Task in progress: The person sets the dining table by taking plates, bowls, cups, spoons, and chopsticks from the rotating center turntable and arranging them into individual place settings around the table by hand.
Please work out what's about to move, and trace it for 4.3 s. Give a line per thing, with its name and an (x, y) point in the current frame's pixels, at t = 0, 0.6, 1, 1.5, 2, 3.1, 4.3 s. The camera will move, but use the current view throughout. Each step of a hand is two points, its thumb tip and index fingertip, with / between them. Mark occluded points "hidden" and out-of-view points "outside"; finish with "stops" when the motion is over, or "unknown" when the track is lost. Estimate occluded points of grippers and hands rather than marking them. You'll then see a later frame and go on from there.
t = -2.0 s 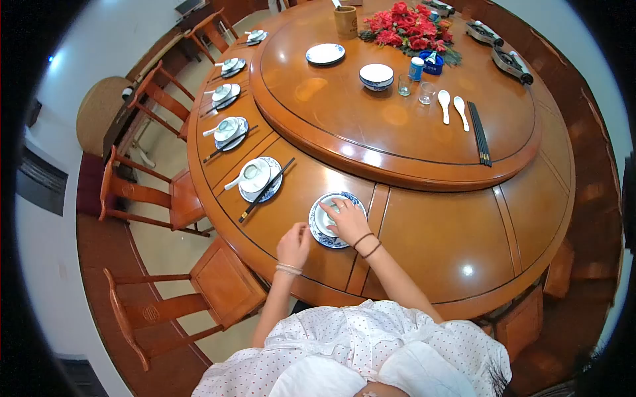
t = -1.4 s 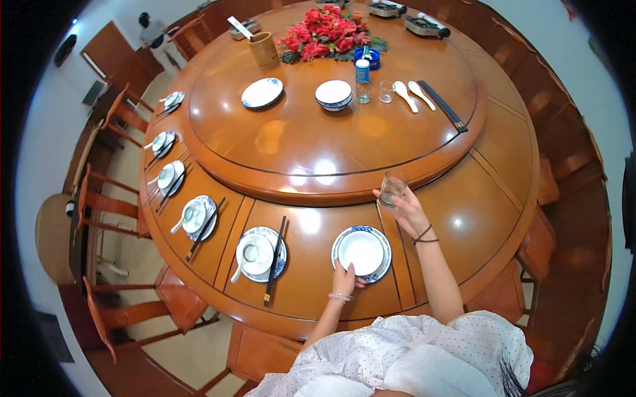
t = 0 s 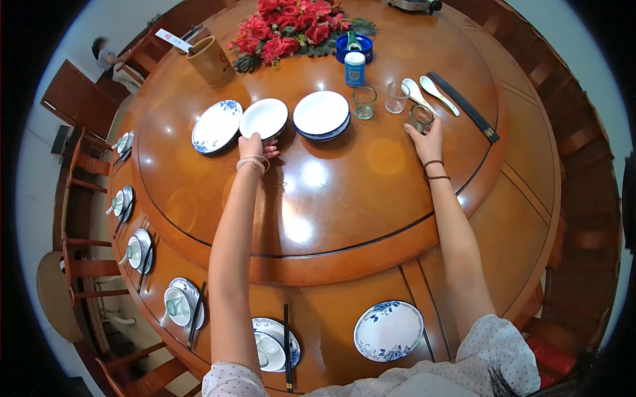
shallow white bowl: (263, 120) (264, 117) (249, 123) stops
blue-and-white floral plate: (389, 331) (389, 331) (389, 331) (389, 331) (389, 331) (389, 331) (332, 353)
white ceramic spoon: (252, 352) (252, 352) (252, 352) (252, 352) (255, 347) (255, 355) (266, 360)
left hand: (256, 135)/(263, 134) (249, 128)/(257, 136) (210, 298)/(222, 301) (242, 388)/(232, 382) (255, 374)/(249, 368) (259, 379)/(251, 373) (310, 371)/(296, 359)
right hand: (406, 124)/(425, 113) (405, 120)/(424, 112) (409, 157)/(435, 139) (276, 370)/(280, 365) (277, 372)/(287, 375) (289, 369)/(290, 368) (366, 333)/(365, 308)

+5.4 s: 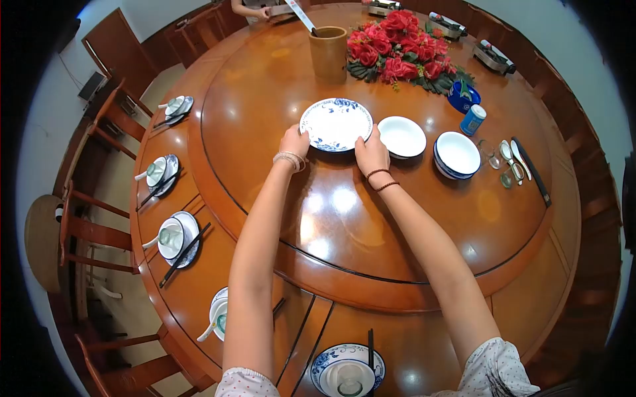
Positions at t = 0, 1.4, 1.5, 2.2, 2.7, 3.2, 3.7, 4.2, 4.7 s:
blue-and-white floral plate: (336, 124) (308, 97) stops
white ceramic spoon: (335, 383) (335, 383) (341, 386) (330, 384) (346, 392) (513, 246) (503, 169) (504, 166) (506, 173)
pair of black chopsticks: (371, 357) (371, 357) (371, 357) (372, 362) (420, 351) (544, 268) (531, 187) (534, 204) (537, 207)
round wooden turntable: (373, 144) (387, 143) (385, 131) (401, 135) stops
left hand: (307, 132)/(305, 131) outside outside outside outside (530, 284)/(515, 284) (522, 189)/(510, 189) (520, 195)/(507, 184) (477, 380)/(477, 371)
right hand: (360, 138)/(375, 127) (357, 295)/(360, 267) (347, 299)/(350, 268) outside/(394, 382) (431, 396)/(434, 382) (549, 299)/(554, 285) (537, 206)/(540, 198) (535, 211)/(535, 202) (548, 234)/(547, 231)

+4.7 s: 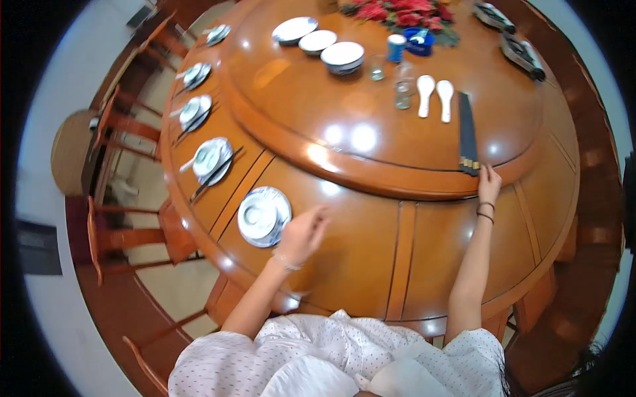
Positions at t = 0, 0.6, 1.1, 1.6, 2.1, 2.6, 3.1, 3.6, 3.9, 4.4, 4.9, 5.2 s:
clear drinking glass: (254, 215) (252, 211) (264, 187) (368, 93) (374, 86) (361, 85) stops
white bowl with blue rim: (257, 215) (253, 215) (261, 210) (278, 81) (331, 48) (337, 52) (328, 48) stops
blue-and-white floral plate: (265, 216) (265, 216) (265, 216) (265, 216) (265, 216) (265, 216) (265, 216) (263, 212) (237, 139) (273, 39) (288, 29) (291, 30)
left hand: (326, 223)/(324, 209) (246, 217)/(249, 211) (250, 211)/(254, 206) (265, 84)/(273, 81) (320, 52)/(324, 55) (332, 54)/(331, 58) (256, 167)/(260, 151) (241, 213)/(243, 206) (215, 150)/(218, 142) (254, 47)/(257, 47) (271, 31)/(276, 35) (275, 31)/(277, 35)
right hand: (483, 165)/(486, 165) (246, 221)/(244, 205) (248, 195)/(266, 182) (353, 93)/(378, 95) (361, 85)/(391, 89) (328, 125)/(355, 113) (273, 200)/(292, 190) (266, 233)/(284, 228) (241, 158)/(259, 143) (284, 44)/(295, 36) (295, 35)/(303, 34) (296, 37)/(303, 36)

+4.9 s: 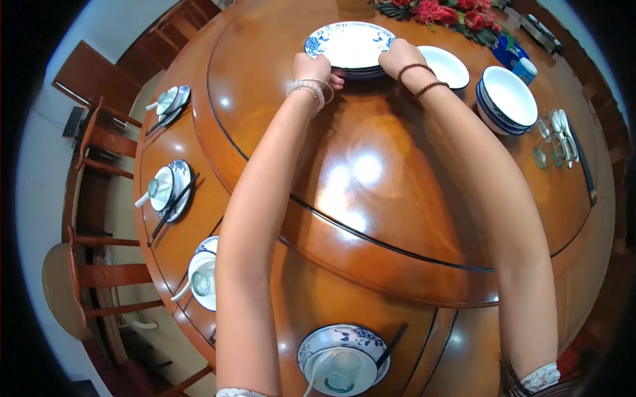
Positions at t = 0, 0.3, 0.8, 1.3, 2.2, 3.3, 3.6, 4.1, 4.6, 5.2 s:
white ceramic spoon with yellow mark: (316, 375) (316, 375) (316, 375) (316, 375) (318, 371) (489, 351) (590, 206) (577, 122) (566, 121) (572, 131)
pair of black chopsticks: (389, 350) (389, 350) (389, 350) (389, 350) (389, 350) (526, 328) (601, 210) (585, 160) (585, 176) (588, 178)
round wooden turntable: (397, 129) (397, 129) (397, 129) (459, 121) (448, 182) (419, 121) stops
left hand: (322, 52)/(330, 61) (324, 52)/(328, 61) (343, 64)/(302, 62) (329, 328)/(331, 298) outside/(297, 388) (501, 388)/(496, 379) (598, 239)/(594, 229) (591, 144)/(583, 136) (581, 145)/(570, 139) (588, 158)/(576, 136)
right hand: (383, 56)/(387, 53) (383, 59)/(387, 56) (379, 151)/(392, 106) (406, 281)/(416, 238) (369, 286)/(372, 255) (520, 373)/(524, 360) (606, 259)/(611, 244) (601, 186)/(598, 183) stops

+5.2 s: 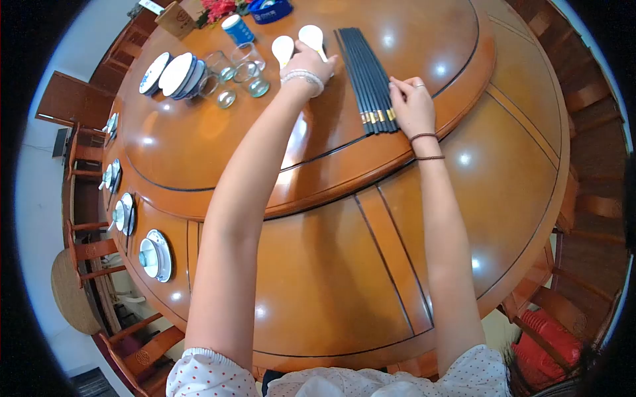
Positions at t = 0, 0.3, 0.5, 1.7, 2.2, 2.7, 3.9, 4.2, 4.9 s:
clear drinking glass: (146, 258) (146, 258) (146, 258) (243, 143) (255, 109) stops
white bowl with blue rim: (149, 258) (149, 258) (149, 258) (142, 246) (152, 171) (139, 146) (175, 74) (175, 64) (175, 64)
round wooden turntable: (298, 84) (298, 84) (298, 84) (298, 84) (298, 84) (298, 84) (298, 84) (298, 84) (164, 122)
left hand: (337, 56)/(298, 45) (255, 190)/(234, 157) (138, 253)/(132, 245) (138, 255)/(142, 248) (147, 183)/(155, 178) (138, 154)/(142, 142) (169, 82)/(175, 85) (135, 130)/(150, 115) (148, 252)/(152, 245)
right hand: (394, 85)/(393, 82) (422, 86)/(419, 80) (360, 145)/(369, 141) (229, 147)/(253, 129) (212, 143)/(224, 125) (149, 154)/(160, 136) (184, 77)/(199, 66) (160, 131)/(175, 113) (186, 199)/(189, 183)

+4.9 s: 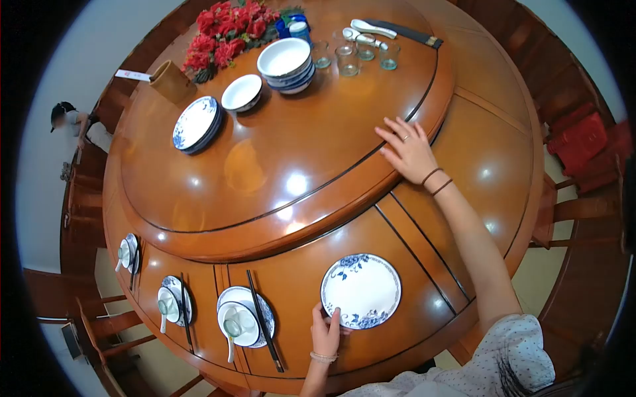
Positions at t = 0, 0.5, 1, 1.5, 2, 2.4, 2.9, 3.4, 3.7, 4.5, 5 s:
blue-and-white floral plate: (361, 291) (308, 249) (233, 109) (232, 96) (164, 123) stops
white ceramic spoon with yellow mark: (231, 343) (231, 343) (231, 343) (231, 343) (231, 343) (231, 343) (227, 341) (231, 333) (223, 349) (280, 235) (356, 86)
pair of black chopsticks: (264, 321) (264, 321) (264, 321) (264, 321) (264, 321) (264, 321) (264, 321) (264, 321) (266, 320) (455, 135) (403, 60)
round wooden turntable: (283, 114) (258, 121) (258, 121) (258, 121) (258, 121) (232, 179) (220, 186) (276, 105) stops
left hand: (338, 312)/(329, 304) (285, 285)/(272, 274) (213, 136)/(209, 135) (213, 113)/(216, 120) (225, 135)/(201, 129) (188, 334)/(184, 326) (221, 350)/(210, 342) (233, 349)/(225, 341) (229, 372)/(223, 364) (294, 283)/(276, 267) (375, 103)/(359, 109)
right hand: (386, 150)/(381, 130) (366, 219)/(359, 186) (264, 107)/(269, 81) (256, 90)/(262, 82) (282, 139)/(279, 111) (300, 185)/(289, 163) (245, 211)/(249, 189) (293, 336)/(296, 324) (260, 354)/(266, 347) (480, 185)/(477, 175) (425, 79)/(429, 70)

